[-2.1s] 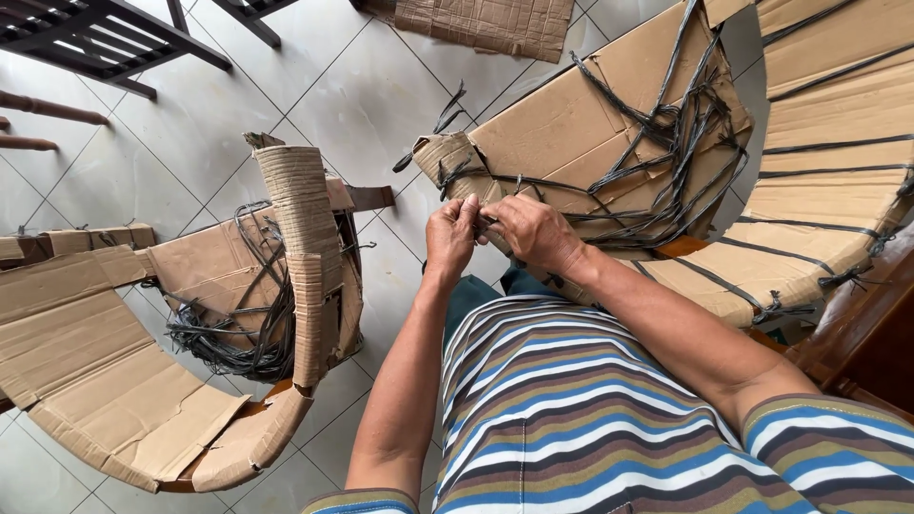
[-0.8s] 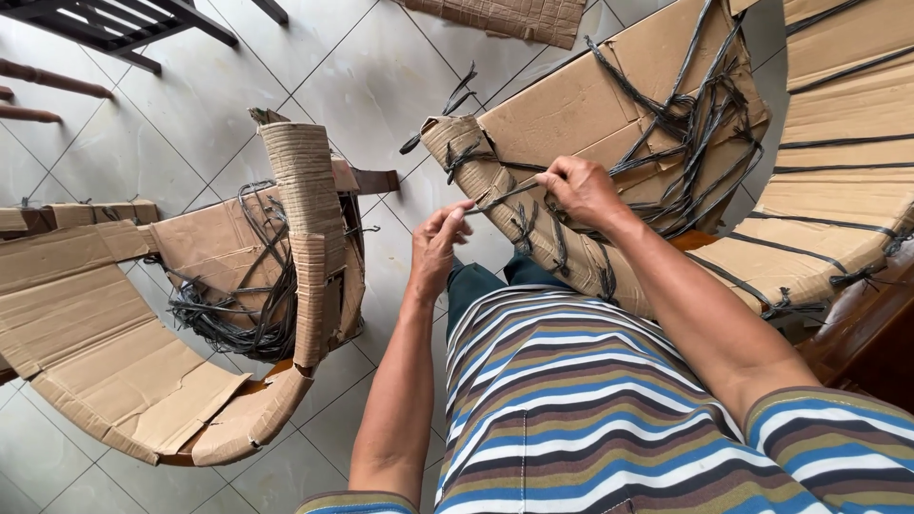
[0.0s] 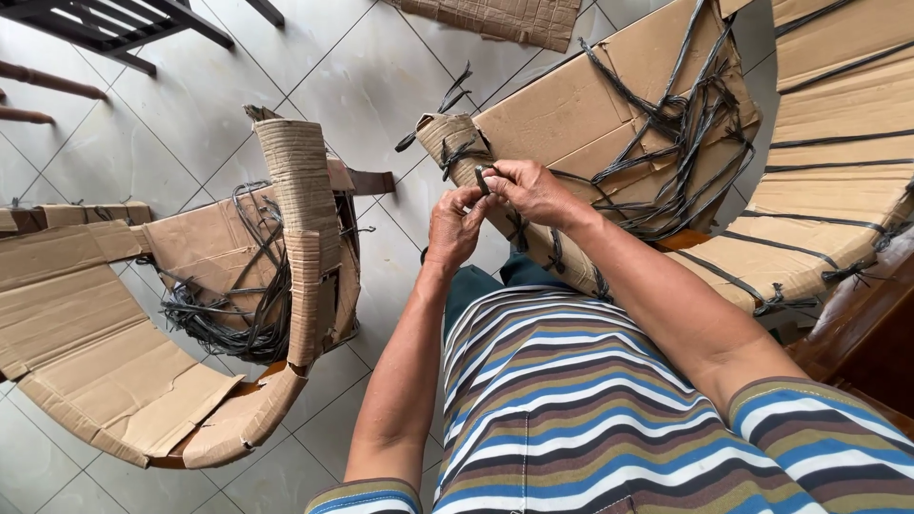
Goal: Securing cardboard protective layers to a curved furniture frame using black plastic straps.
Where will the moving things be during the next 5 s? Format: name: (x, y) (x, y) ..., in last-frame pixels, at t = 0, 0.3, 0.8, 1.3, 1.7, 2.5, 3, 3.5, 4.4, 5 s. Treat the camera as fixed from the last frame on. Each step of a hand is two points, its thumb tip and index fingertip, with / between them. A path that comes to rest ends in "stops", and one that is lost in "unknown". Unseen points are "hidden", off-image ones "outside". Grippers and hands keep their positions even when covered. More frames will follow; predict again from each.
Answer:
black plastic strap: (483, 183) (484, 186) (473, 181) (474, 197) (476, 196) (478, 201) (485, 190) (492, 179) stops
black plastic strap: hidden hidden hidden hidden hidden hidden hidden hidden (570, 216) (589, 161)
left hand: (496, 194)/(496, 196) (480, 186)/(482, 182) (481, 198)/(465, 174) (477, 211)/(465, 175) (470, 205)/(472, 201) (462, 214)/(463, 214) (497, 163)/(498, 147) (507, 166)/(509, 164) (519, 144)/(520, 146) (518, 154)/(517, 151)
right hand: (489, 180)/(482, 186) (492, 186)/(489, 187) (487, 192)/(484, 185) (483, 198)/(483, 199) (484, 197)/(483, 208) (497, 186)/(502, 192) (551, 232)/(548, 230) (594, 238)/(593, 236) (577, 234)/(564, 219) (583, 168)/(579, 149)

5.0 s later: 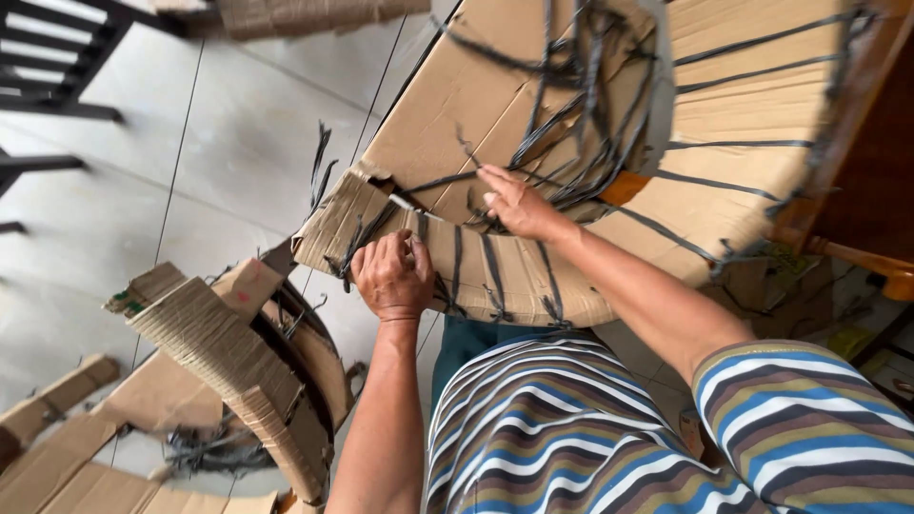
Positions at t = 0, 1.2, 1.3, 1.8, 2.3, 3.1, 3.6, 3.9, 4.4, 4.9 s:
black plastic strap: (493, 186) (393, 404) (389, 408) (412, 394) (489, 360) (714, 297) (737, 272) (817, 220) outside outside
left hand: (411, 240)/(409, 237) (370, 381)/(352, 354) (340, 380)/(320, 359) (302, 378)/(278, 362) (299, 380)/(282, 368) (521, 310)/(518, 325) (611, 292)/(596, 301) (737, 310)/(717, 311) outside (885, 194)/(874, 212)
right hand: (489, 199)/(477, 174) (416, 424)/(408, 428) (423, 427)/(419, 435) (511, 408)/(510, 419) (651, 350)/(642, 360) (860, 292)/(835, 304) (855, 299)/(832, 299) (898, 231)/(872, 232) outside outside

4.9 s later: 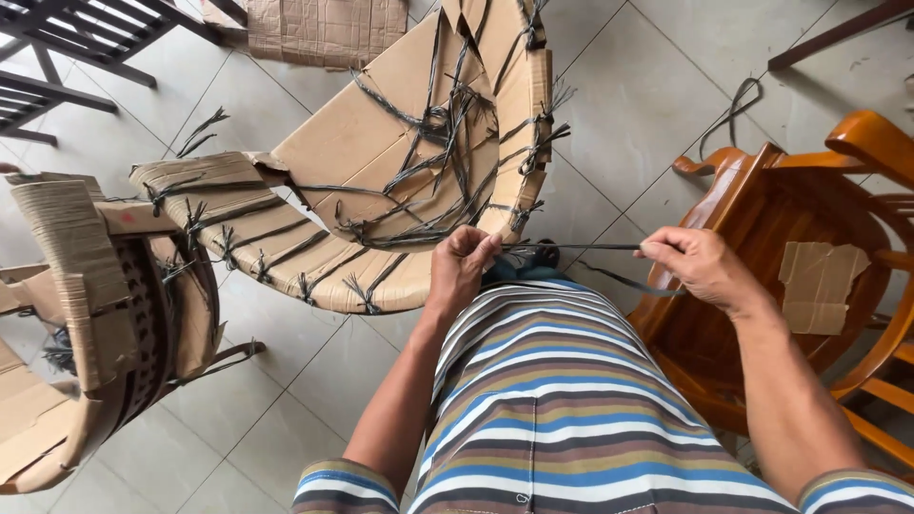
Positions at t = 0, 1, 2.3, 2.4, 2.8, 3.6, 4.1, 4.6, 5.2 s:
black plastic strap: (578, 247) (606, 164) (479, 73) (478, 69) outside outside outside outside outside
left hand: (498, 235)/(493, 249) (440, 176)/(445, 183) (452, 61)/(469, 68) (440, 69)/(456, 75) (452, 16)/(468, 48) outside outside/(526, 1) outside/(512, 7) outside
right hand: (644, 247)/(637, 262) (690, 65)/(691, 66) (547, 66)/(558, 77) (543, 53)/(557, 64) outside outside outside outside outside

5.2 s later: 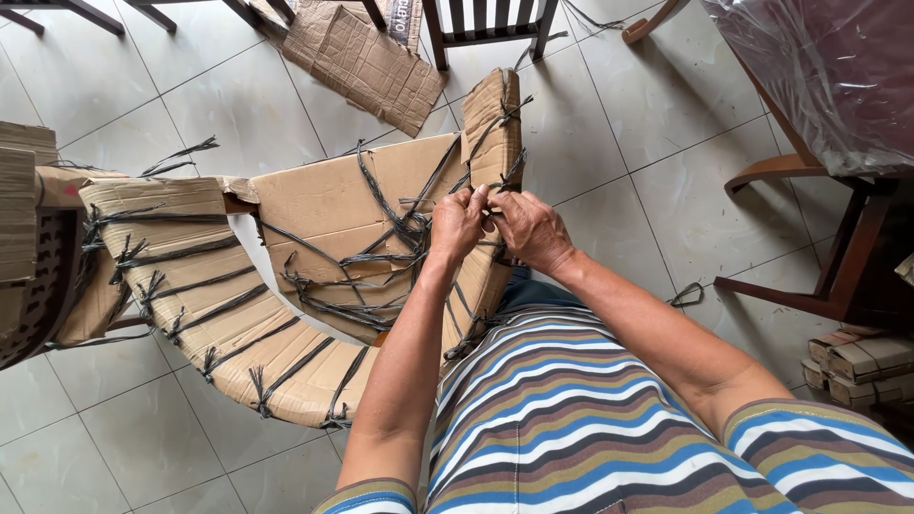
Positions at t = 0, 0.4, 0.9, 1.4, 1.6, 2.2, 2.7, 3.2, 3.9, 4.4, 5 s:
black plastic strap: (490, 204) (493, 199) (504, 207) (517, 210) (520, 203) (506, 192) (509, 197) (496, 190) (499, 193) (502, 192) (500, 201)
left hand: (486, 186)/(492, 208) (488, 198)/(486, 197) (481, 220)/(481, 227) (492, 198)/(502, 205) (512, 203)/(513, 200) (511, 211)/(510, 206) (510, 200)/(509, 203) (499, 193)/(504, 203) (499, 208)/(489, 184) (501, 211)/(498, 184) (494, 207)/(493, 204)
right hand: (493, 217)/(491, 204) (501, 203)/(498, 211) (533, 196)/(531, 203) (552, 199)/(551, 212) (536, 190)/(537, 202) (513, 193)/(508, 196) (530, 196)/(530, 200) (505, 205)/(503, 191) (507, 198)/(502, 195) (507, 203)/(509, 205) (508, 202)/(505, 205)

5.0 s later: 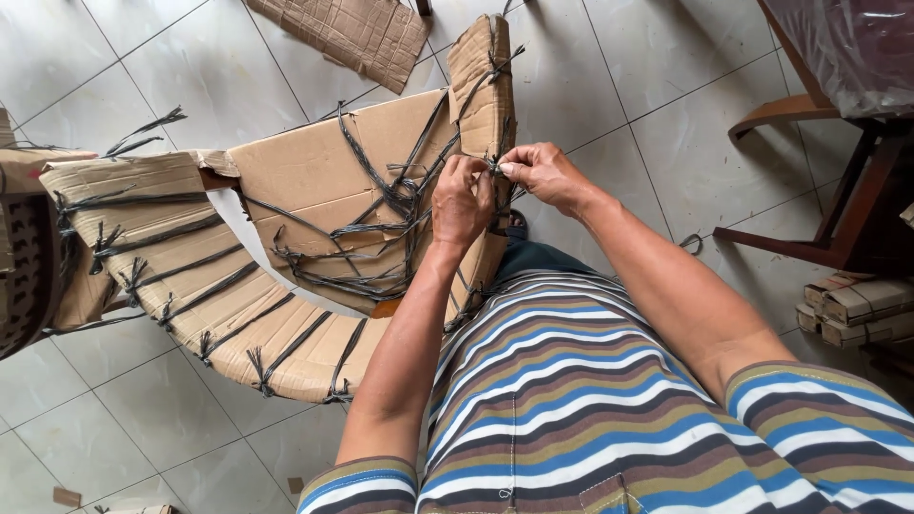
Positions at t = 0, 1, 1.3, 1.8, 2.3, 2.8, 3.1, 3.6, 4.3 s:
left hand: (486, 173)/(485, 170) (491, 182)/(489, 179) (487, 186)/(483, 185) (468, 250)/(465, 250) (455, 278)/(457, 278) (448, 282)/(447, 280) (415, 271)/(415, 270) (415, 262)/(409, 257) (404, 264)/(404, 261)
right hand: (501, 167)/(497, 170) (503, 163)/(499, 160) (519, 160)/(516, 157) (511, 166)/(497, 165) (453, 233)/(454, 236) (451, 231)/(454, 230) (449, 226)/(452, 229) stops

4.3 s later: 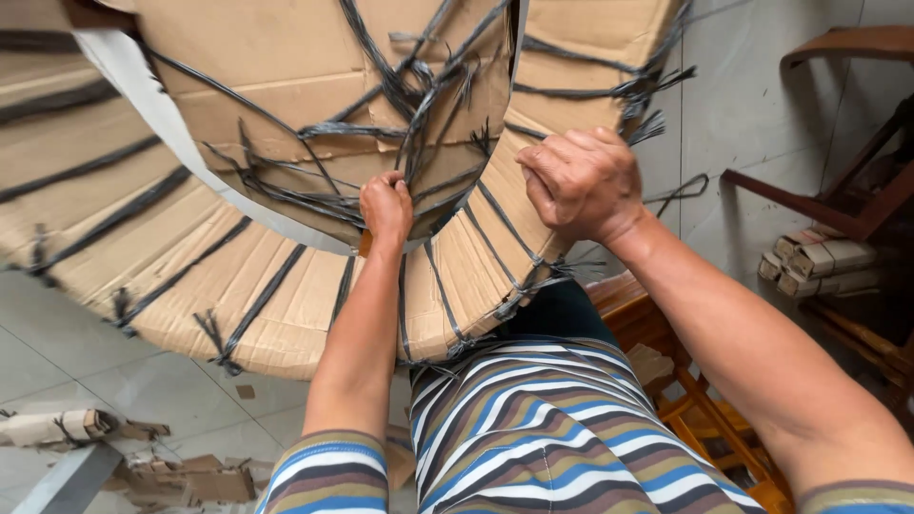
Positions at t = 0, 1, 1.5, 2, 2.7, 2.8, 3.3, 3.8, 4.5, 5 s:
black plastic strap: (410, 150) (610, 276) (647, 277) (560, 302) (460, 176) (469, 169) (479, 132) (504, 158) (588, 212) (584, 213)
left hand: (399, 185)/(399, 180) (484, 302)/(485, 310) (427, 304)/(417, 321) (531, 289)/(521, 295) (451, 179)/(450, 180) (458, 160)/(458, 162) (484, 130)/(493, 153) (387, 123)/(402, 148) (585, 233)/(602, 213) (579, 221)/(576, 212)
right hand: (519, 163)/(527, 166) (768, 178)/(729, 196) (810, 192)/(826, 172) (605, 324)/(576, 328) (584, 186)/(581, 184) (564, 168)/(562, 165) (533, 189)/(530, 187) (628, 218)/(614, 233) (606, 231)/(597, 235) (601, 252)/(587, 215)

